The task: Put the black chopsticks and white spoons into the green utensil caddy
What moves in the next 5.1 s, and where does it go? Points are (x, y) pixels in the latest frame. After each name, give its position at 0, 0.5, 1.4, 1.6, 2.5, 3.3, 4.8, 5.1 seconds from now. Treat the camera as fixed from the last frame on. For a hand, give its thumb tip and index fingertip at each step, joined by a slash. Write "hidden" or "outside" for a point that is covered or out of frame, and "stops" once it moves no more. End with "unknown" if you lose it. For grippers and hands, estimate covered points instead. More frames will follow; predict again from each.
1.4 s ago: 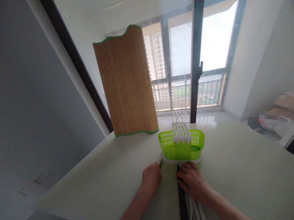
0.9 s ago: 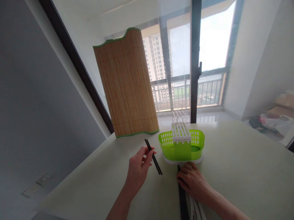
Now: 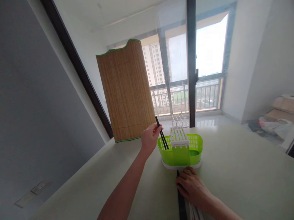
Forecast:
pair of black chopsticks: (162, 134) (169, 136) stops
pair of black chopsticks: (180, 202) (180, 202) (179, 207) (179, 206) (178, 208) (135, 191) (160, 133) (164, 136)
left hand: (161, 127)/(162, 127) (169, 130)/(169, 130) (178, 192)/(177, 189) (177, 192)/(176, 188) (175, 191)/(176, 189) (148, 181)/(152, 182) (159, 127)/(158, 125) (165, 131)/(165, 129)

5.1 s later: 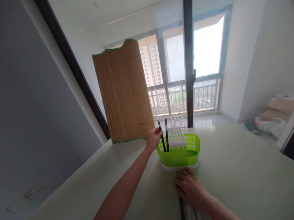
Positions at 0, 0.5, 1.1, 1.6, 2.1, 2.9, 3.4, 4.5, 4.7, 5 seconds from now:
pair of black chopsticks: (181, 202) (181, 202) (181, 202) (169, 182) (145, 188) (158, 166) (145, 133) (166, 136) stops
left hand: (163, 132)/(162, 129) (159, 137)/(159, 130) (174, 187)/(175, 189) (163, 186)/(166, 184) (154, 181)/(158, 179) (157, 161)/(158, 159) (144, 132)/(143, 128) (164, 138)/(162, 140) (167, 151)/(167, 152) (182, 185)/(181, 189)
right hand: (177, 186)/(178, 188) (177, 185)/(179, 188) (178, 182)/(180, 186) (179, 183)/(175, 182) (177, 184)/(178, 187) (178, 184)/(178, 188) (177, 184)/(179, 188) (177, 184)/(178, 188) (177, 183)/(178, 187) (180, 179)/(177, 179)

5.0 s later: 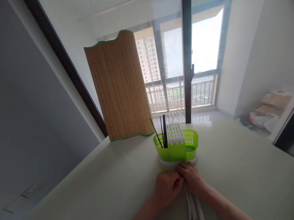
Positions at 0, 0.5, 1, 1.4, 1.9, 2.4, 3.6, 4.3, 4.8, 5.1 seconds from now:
white soup spoon: (188, 199) (184, 199) (172, 191) (154, 156) (147, 131) (155, 134) (159, 138) stops
white soup spoon: (192, 204) (192, 204) (192, 204) (192, 204) (192, 204) (192, 204) (193, 206) (183, 183) (181, 192) (157, 173)
left hand: (181, 179)/(179, 184) (183, 184)/(182, 186) (174, 175)/(175, 177) (148, 147)/(146, 151) (142, 126)/(141, 129) (152, 132)/(151, 134) (191, 187)/(187, 186) (181, 180)/(182, 170) (180, 174)/(181, 176) (152, 156)/(151, 163)
right hand: (179, 174)/(176, 174) (181, 169)/(178, 167) (178, 173)/(174, 172) (178, 175)/(173, 172) (177, 176)/(174, 176) (176, 175)/(175, 177) (181, 166)/(176, 166) (180, 163)/(176, 163) (180, 166)/(175, 165) (182, 165)/(178, 166)

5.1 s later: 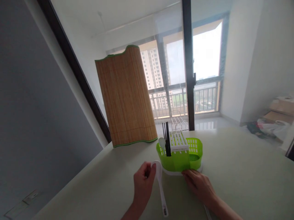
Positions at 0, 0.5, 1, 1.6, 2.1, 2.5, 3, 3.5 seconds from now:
white soup spoon: (160, 183) (158, 137) (163, 144) stops
white soup spoon: (207, 211) (207, 211) (207, 211) (207, 211) (210, 206) (202, 203) (155, 148) (161, 141)
left hand: (155, 164)/(155, 171) (155, 133)/(153, 131) (161, 140)/(160, 138) (205, 193)/(201, 193) (204, 196)/(198, 197) (201, 191)/(201, 196) (150, 146)/(148, 146) (158, 139)/(158, 143)
right hand: (186, 175)/(183, 176) (186, 177)/(184, 179) (186, 179)/(184, 181) (193, 174)/(193, 179) (189, 172)/(190, 180) (190, 170)/(189, 173) (191, 173)/(187, 174) (187, 176)/(185, 178)

